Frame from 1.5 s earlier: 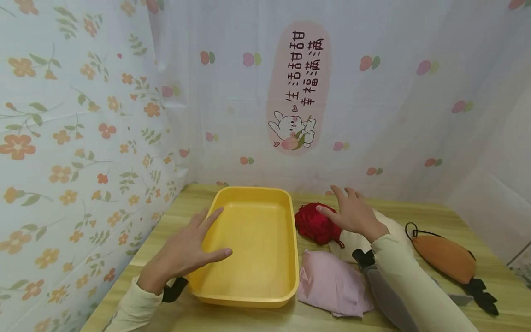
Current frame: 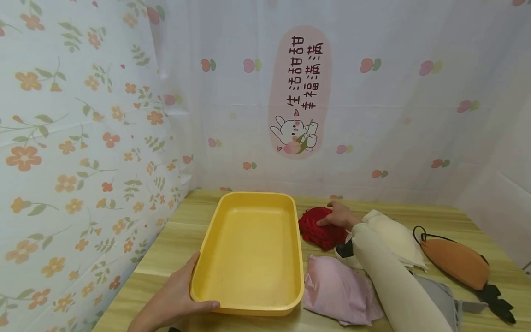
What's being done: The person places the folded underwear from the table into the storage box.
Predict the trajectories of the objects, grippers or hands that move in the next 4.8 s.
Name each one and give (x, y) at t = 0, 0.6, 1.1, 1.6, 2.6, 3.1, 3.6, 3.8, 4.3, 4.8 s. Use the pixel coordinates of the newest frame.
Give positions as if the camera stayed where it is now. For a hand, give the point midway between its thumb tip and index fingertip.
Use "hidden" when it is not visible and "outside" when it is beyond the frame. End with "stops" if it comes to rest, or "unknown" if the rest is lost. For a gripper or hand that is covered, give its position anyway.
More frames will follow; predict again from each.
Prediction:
red folded bra: (320, 228) (321, 228) (320, 227) (321, 226) (320, 204) (313, 194) (291, 192) (280, 195) (255, 205) (242, 220)
right hand: (325, 216) (327, 216) (325, 227) (327, 217) (327, 188) (318, 177) (298, 175) (288, 176) (264, 186) (253, 205)

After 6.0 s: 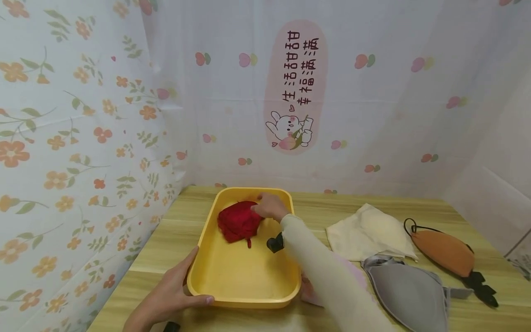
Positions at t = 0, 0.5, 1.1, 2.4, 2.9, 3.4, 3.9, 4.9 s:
cream folded bra: (372, 233) (372, 233) (372, 233) (372, 233) (372, 233) (374, 234) (372, 231) (362, 201)
right hand: (257, 204) (269, 193) (304, 195) (386, 210) (397, 219) (391, 223) (385, 215) (369, 176)

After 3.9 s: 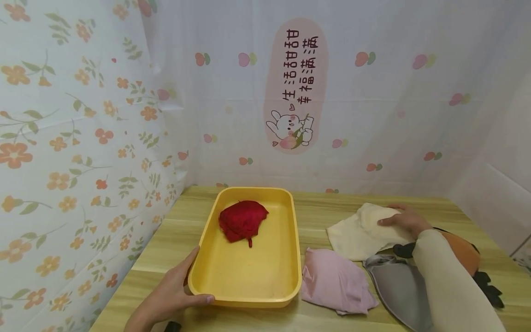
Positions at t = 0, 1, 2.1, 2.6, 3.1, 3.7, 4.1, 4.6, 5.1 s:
cream folded bra: (371, 230) (359, 199) (316, 165) (285, 169) (266, 183) (245, 200) (243, 213) stops
right hand: (387, 214) (370, 175) (327, 142) (293, 148) (268, 163) (248, 181) (249, 196) (250, 209) (251, 210)

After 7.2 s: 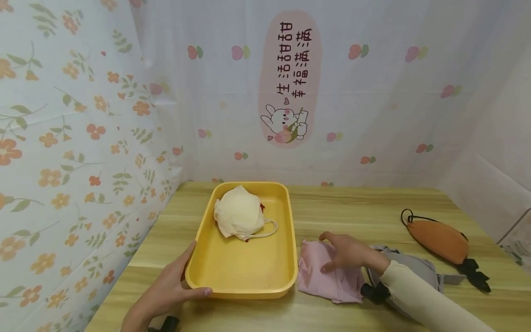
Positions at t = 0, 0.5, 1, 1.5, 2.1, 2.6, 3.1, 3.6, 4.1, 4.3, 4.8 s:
pink folded bra: (330, 272) (331, 270) (336, 267) (332, 245) (320, 227) (311, 220) (291, 222) (270, 226) (248, 245) (248, 254) (246, 262)
right hand: (324, 257) (324, 258) (327, 252) (324, 229) (321, 208) (316, 199) (298, 200) (274, 205) (249, 226) (247, 236) (244, 249)

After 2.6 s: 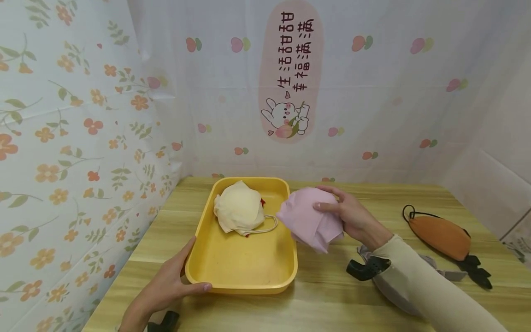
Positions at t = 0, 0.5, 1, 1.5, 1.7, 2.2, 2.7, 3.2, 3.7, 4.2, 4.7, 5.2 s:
pink folded bra: (311, 218) (292, 219) (270, 223) (248, 242) (248, 250) (246, 259) stops
right hand: (317, 195) (299, 197) (274, 202) (250, 222) (247, 232) (244, 245) (240, 252) (240, 245) (262, 234) (309, 227) (348, 226) (394, 249)

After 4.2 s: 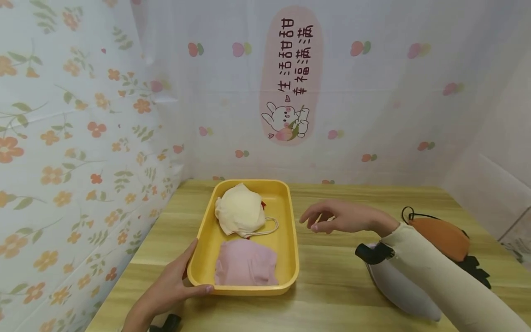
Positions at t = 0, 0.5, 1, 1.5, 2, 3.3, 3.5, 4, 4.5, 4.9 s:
gray folded bra: (401, 287) (401, 287) (401, 287) (405, 283) (404, 284) (392, 250) (386, 245) (367, 231) (355, 221) (336, 215)
right hand: (309, 228) (348, 227) (393, 251) (403, 262) (399, 262) (402, 231) (396, 228) (382, 217) (369, 207) (350, 200)

